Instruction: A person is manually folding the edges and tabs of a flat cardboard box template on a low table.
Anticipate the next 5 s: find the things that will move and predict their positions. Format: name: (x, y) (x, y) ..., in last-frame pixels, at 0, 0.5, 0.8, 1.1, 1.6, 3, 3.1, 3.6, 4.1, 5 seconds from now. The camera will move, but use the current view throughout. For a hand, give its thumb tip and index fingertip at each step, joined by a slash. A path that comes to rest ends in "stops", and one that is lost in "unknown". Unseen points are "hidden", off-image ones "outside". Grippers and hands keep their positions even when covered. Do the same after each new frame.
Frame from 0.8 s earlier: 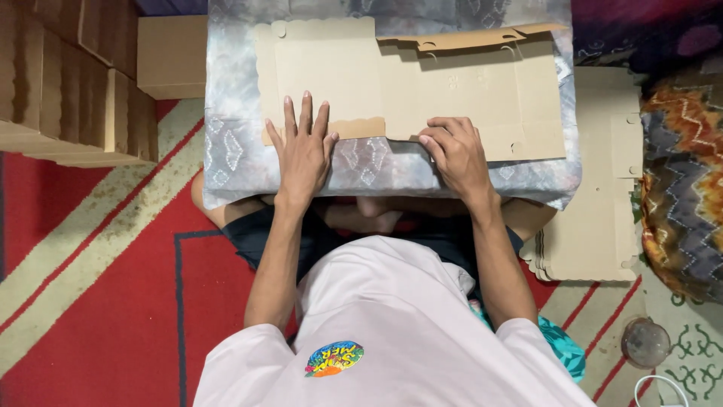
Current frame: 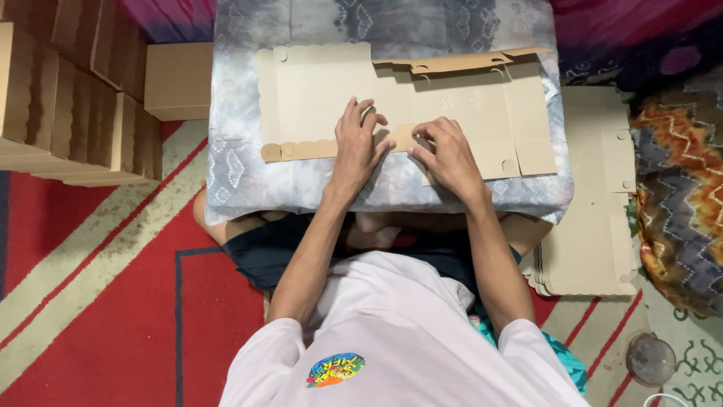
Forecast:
left hand: (395, 141)/(384, 125) (383, 149)/(378, 141) (379, 155)/(375, 143) (385, 151)/(374, 144) (377, 155)/(375, 145) (376, 156)/(378, 146) (376, 155)/(377, 146) (375, 158)/(376, 147) (376, 152)/(376, 143) (368, 149)/(377, 144)
right hand: (410, 151)/(414, 134) (387, 153)/(400, 130) (386, 151)/(399, 131) (378, 146)/(392, 126) (409, 150)/(419, 132) (384, 158)/(399, 131) (379, 156)/(395, 129) (411, 153)/(418, 130) (378, 156)/(400, 124) (409, 153)/(418, 130)

